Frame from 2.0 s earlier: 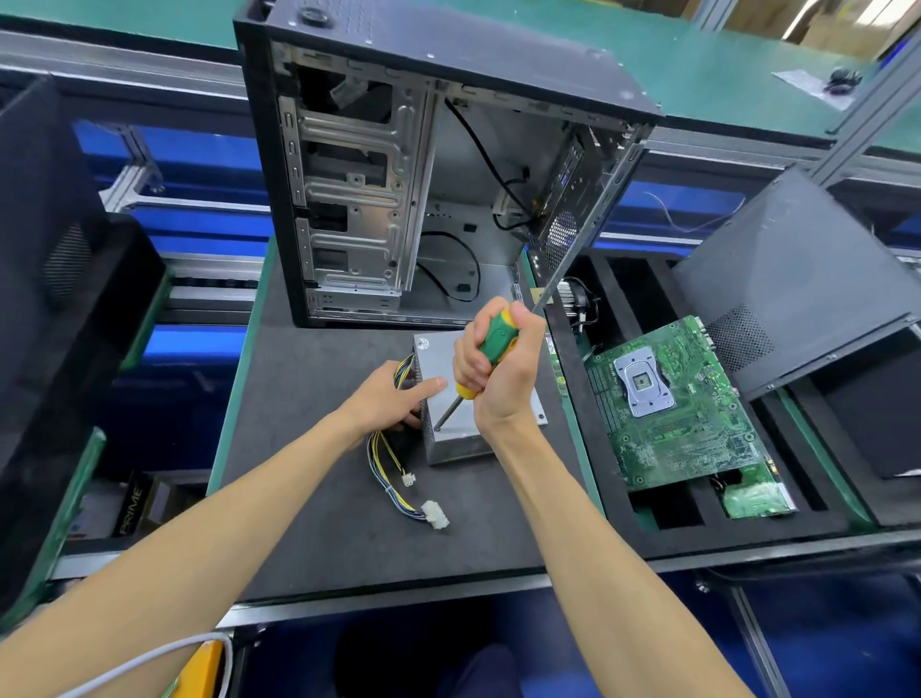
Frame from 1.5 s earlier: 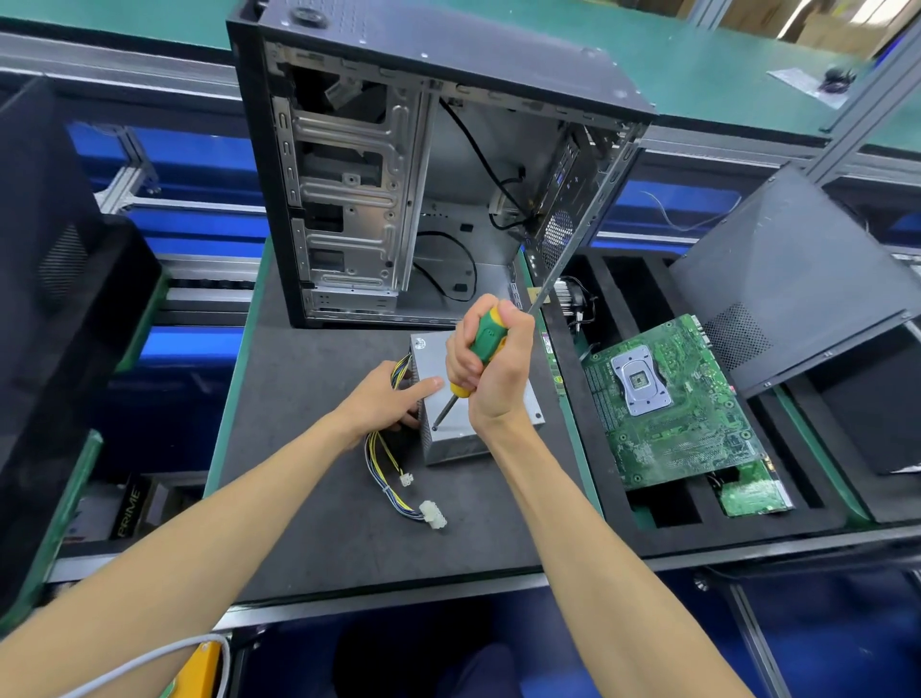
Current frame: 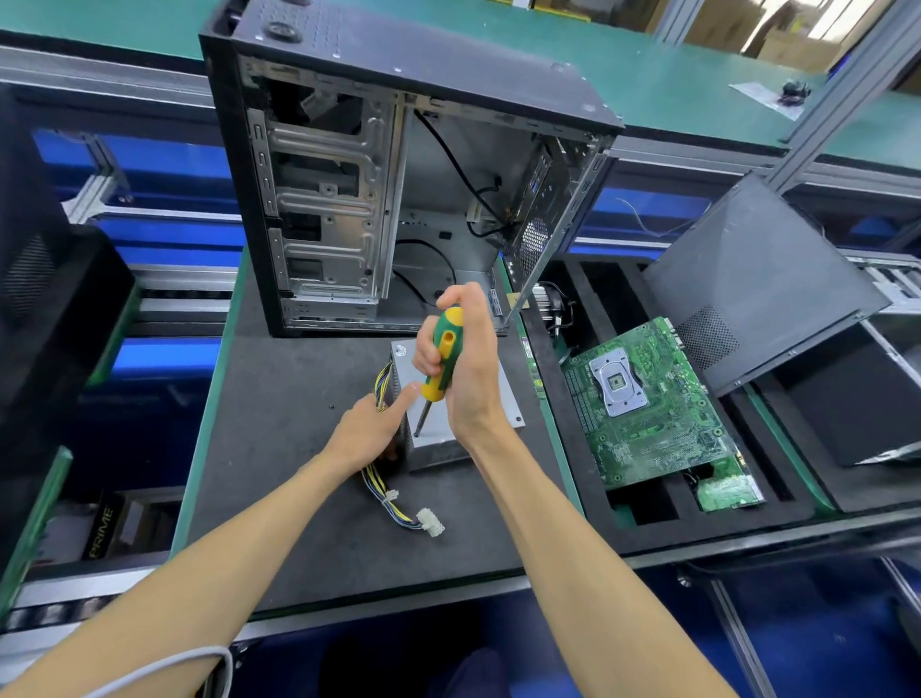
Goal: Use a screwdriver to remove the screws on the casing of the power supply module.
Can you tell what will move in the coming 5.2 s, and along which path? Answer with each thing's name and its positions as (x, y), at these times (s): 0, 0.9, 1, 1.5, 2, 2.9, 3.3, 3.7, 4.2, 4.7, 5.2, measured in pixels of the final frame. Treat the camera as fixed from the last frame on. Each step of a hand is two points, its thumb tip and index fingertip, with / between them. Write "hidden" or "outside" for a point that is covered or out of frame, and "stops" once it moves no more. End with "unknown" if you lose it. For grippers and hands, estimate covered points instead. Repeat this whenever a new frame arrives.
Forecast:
green and yellow screwdriver: (439, 371) (447, 375) (442, 377) (429, 385) (435, 381) (434, 379) (428, 371) (431, 371) (419, 374) (429, 377) (439, 374)
left hand: (417, 383)/(383, 417) (423, 384)/(391, 421) (422, 384)/(392, 421) (418, 385)/(391, 419) (421, 385)/(391, 418) (419, 384)/(392, 418) (413, 383)/(389, 423) (388, 410)/(409, 402) (412, 437)/(412, 436) stops
right hand: (452, 290)/(441, 316) (469, 287)/(458, 316) (449, 290)/(454, 320) (430, 302)/(440, 324) (449, 295)/(431, 319) (423, 309)/(428, 339) (448, 300)/(417, 312) (455, 288)/(410, 316) (420, 302)/(402, 308) (418, 297)/(425, 315) (455, 278)/(444, 312)

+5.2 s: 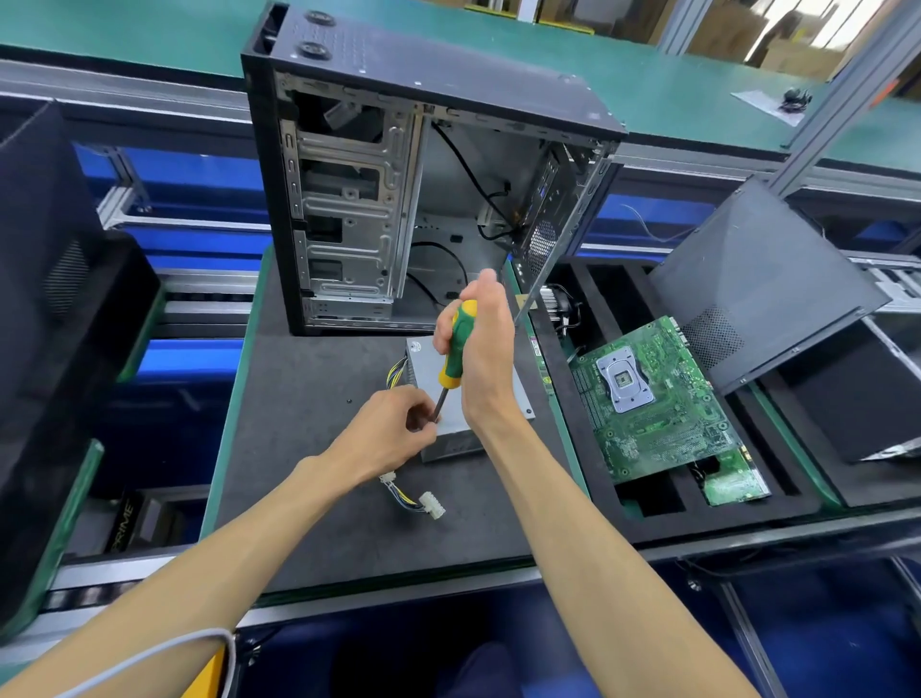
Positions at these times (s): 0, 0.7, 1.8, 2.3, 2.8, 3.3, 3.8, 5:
green and yellow screwdriver: (455, 363) (462, 364) (483, 362) (436, 355) (469, 351) (578, 357) (592, 368) (585, 363)
small screw: (433, 422) (433, 421) (408, 384) (345, 403) stops
left hand: (428, 425)/(431, 426) (434, 426)/(424, 428) (414, 401)/(414, 399) (337, 411)/(344, 410) (335, 368)/(345, 367) (484, 367)/(477, 351) (499, 390)/(488, 370) (498, 390)/(486, 371)
right hand: (470, 273)/(460, 305) (468, 286)/(470, 309) (531, 322)/(508, 343) (475, 304)/(461, 330) (505, 300)/(495, 323) (636, 311)/(616, 329) (630, 309)/(617, 334) (606, 310)/(597, 338)

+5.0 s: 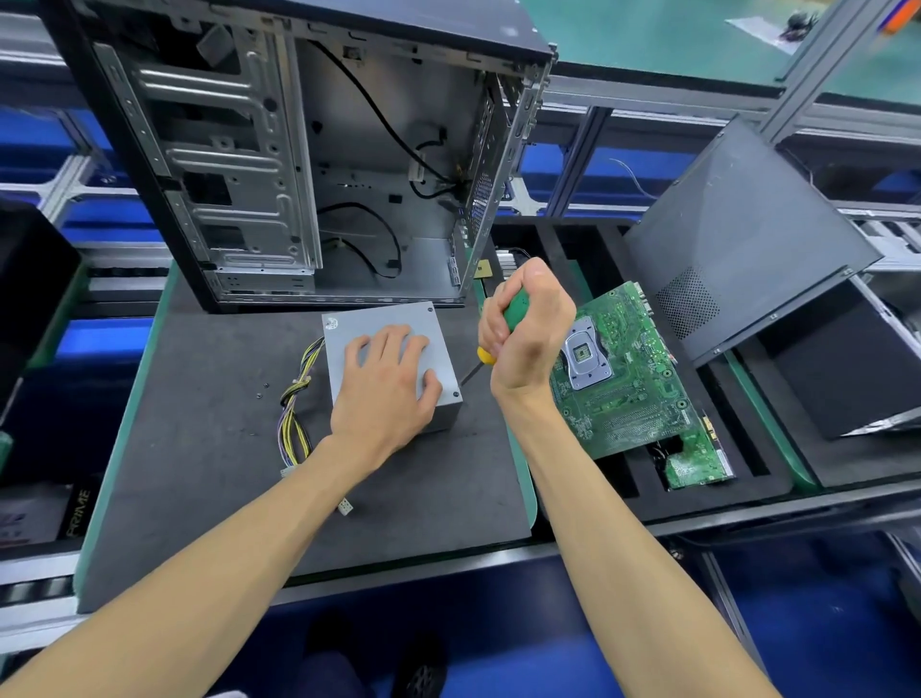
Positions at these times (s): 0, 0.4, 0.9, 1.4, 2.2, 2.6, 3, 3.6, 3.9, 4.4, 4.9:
green and yellow screwdriver: (495, 343) (493, 346) (496, 347) (481, 339) (454, 332) (445, 330) (454, 329) (468, 334) (474, 332) (475, 331) (466, 342)
right hand: (520, 278)/(509, 312) (517, 283)/(504, 316) (519, 286)/(509, 317) (490, 264)/(486, 301) (453, 265)/(435, 278) (443, 256)/(434, 285) (455, 253)/(446, 247) (469, 257)/(475, 281) (493, 257)/(470, 276) (497, 246)/(461, 273) (470, 263)/(462, 294)

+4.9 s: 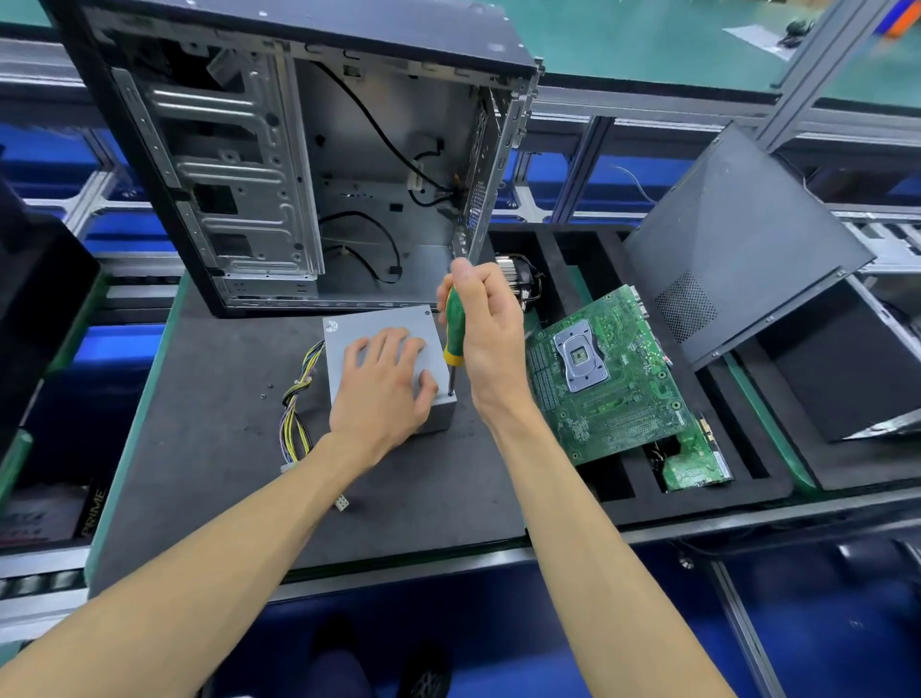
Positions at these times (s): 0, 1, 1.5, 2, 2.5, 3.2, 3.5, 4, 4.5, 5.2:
green and yellow screwdriver: (455, 341) (456, 331) (439, 326) (438, 311) (461, 328) (456, 331) (449, 323) (442, 291) (470, 327) (480, 327)
right hand: (457, 265)/(451, 295) (467, 264)/(452, 275) (457, 258)/(419, 297) (401, 272)/(427, 295) (478, 260)/(457, 268) (454, 260)/(459, 274) (466, 262)/(443, 259) (430, 268)/(426, 267) (503, 257)/(467, 261) (509, 266)/(490, 249)

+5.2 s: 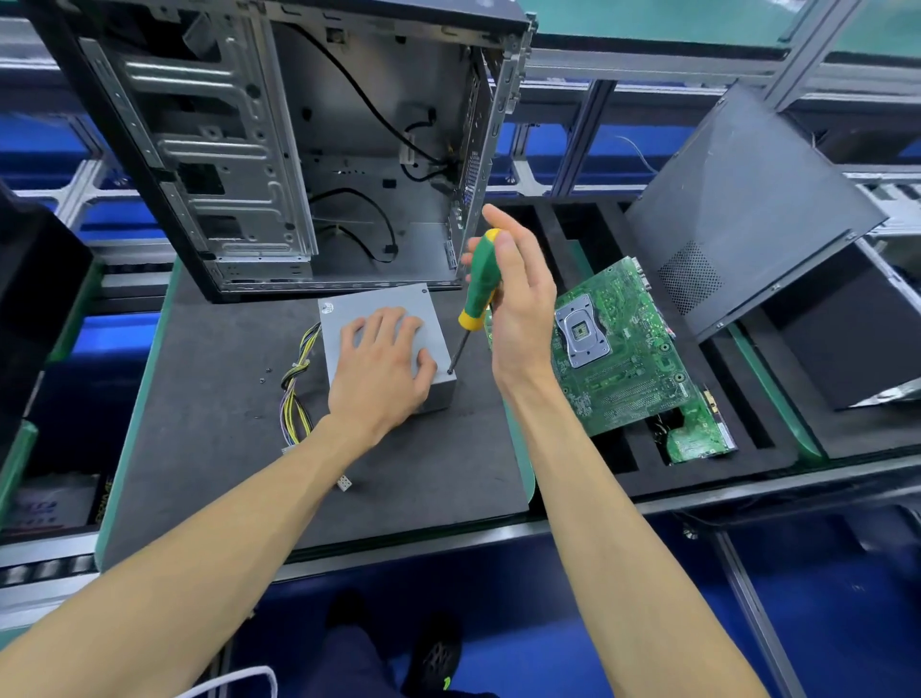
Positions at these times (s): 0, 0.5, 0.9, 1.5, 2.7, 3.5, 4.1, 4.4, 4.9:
green and yellow screwdriver: (476, 302) (471, 300) (467, 305) (465, 299) (467, 306) (500, 309) (518, 310) (495, 321) (352, 329)
left hand: (418, 353)/(407, 331) (416, 352)/(407, 332) (418, 352)/(409, 332) (416, 352)/(406, 332) (418, 353)/(410, 333) (453, 369)/(446, 365) (432, 378)/(425, 379) (430, 347)/(415, 352) (253, 343)/(246, 359)
right hand: (504, 237)/(484, 220) (504, 237)/(477, 223) (478, 238)/(460, 236) (476, 236)/(457, 234) (500, 229)/(446, 250) (571, 229)/(515, 265) (568, 280)/(567, 274) (558, 288)/(529, 297) (378, 265)/(364, 283)

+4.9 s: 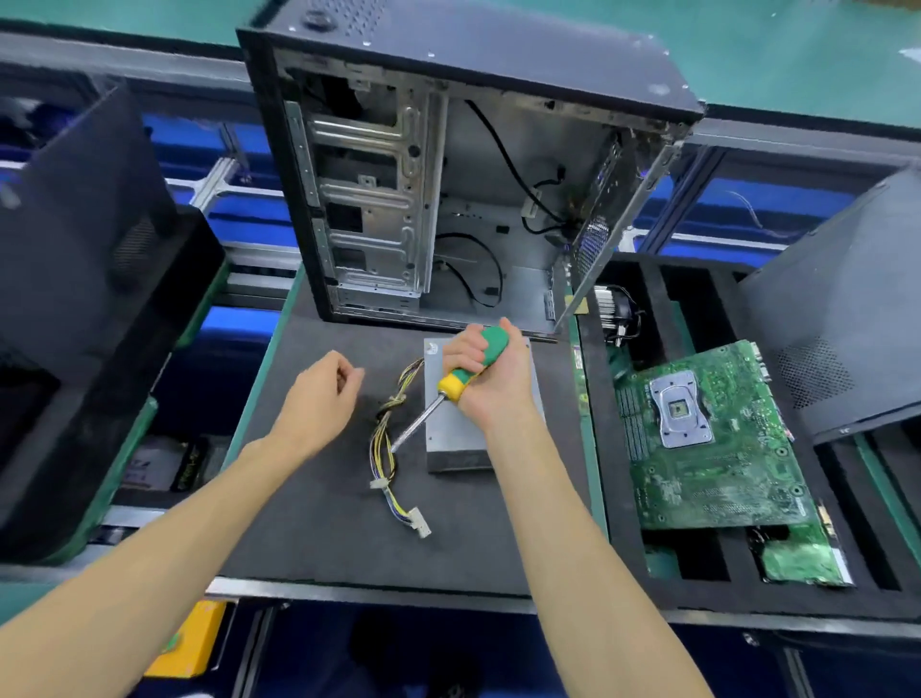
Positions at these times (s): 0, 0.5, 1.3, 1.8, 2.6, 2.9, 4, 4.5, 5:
green and yellow screwdriver: (458, 379) (472, 371) (562, 432) (596, 415) (599, 358) (597, 361) (599, 364) (596, 364) (583, 353)
grey power supply with cables: (476, 409) (476, 409) (484, 413) (487, 463) stops
left hand: (359, 370)/(351, 384) (342, 348)/(343, 363) (516, 371)/(491, 351) (520, 423)/(495, 400) (529, 428)/(500, 398) stops
right hand: (492, 318)/(479, 338) (512, 299)/(480, 325) (588, 353)/(567, 384) (646, 354)/(600, 372) (646, 305)/(602, 338) (639, 303)/(597, 338) (642, 308)/(598, 343) (631, 310)/(593, 346) (601, 293)/(589, 304)

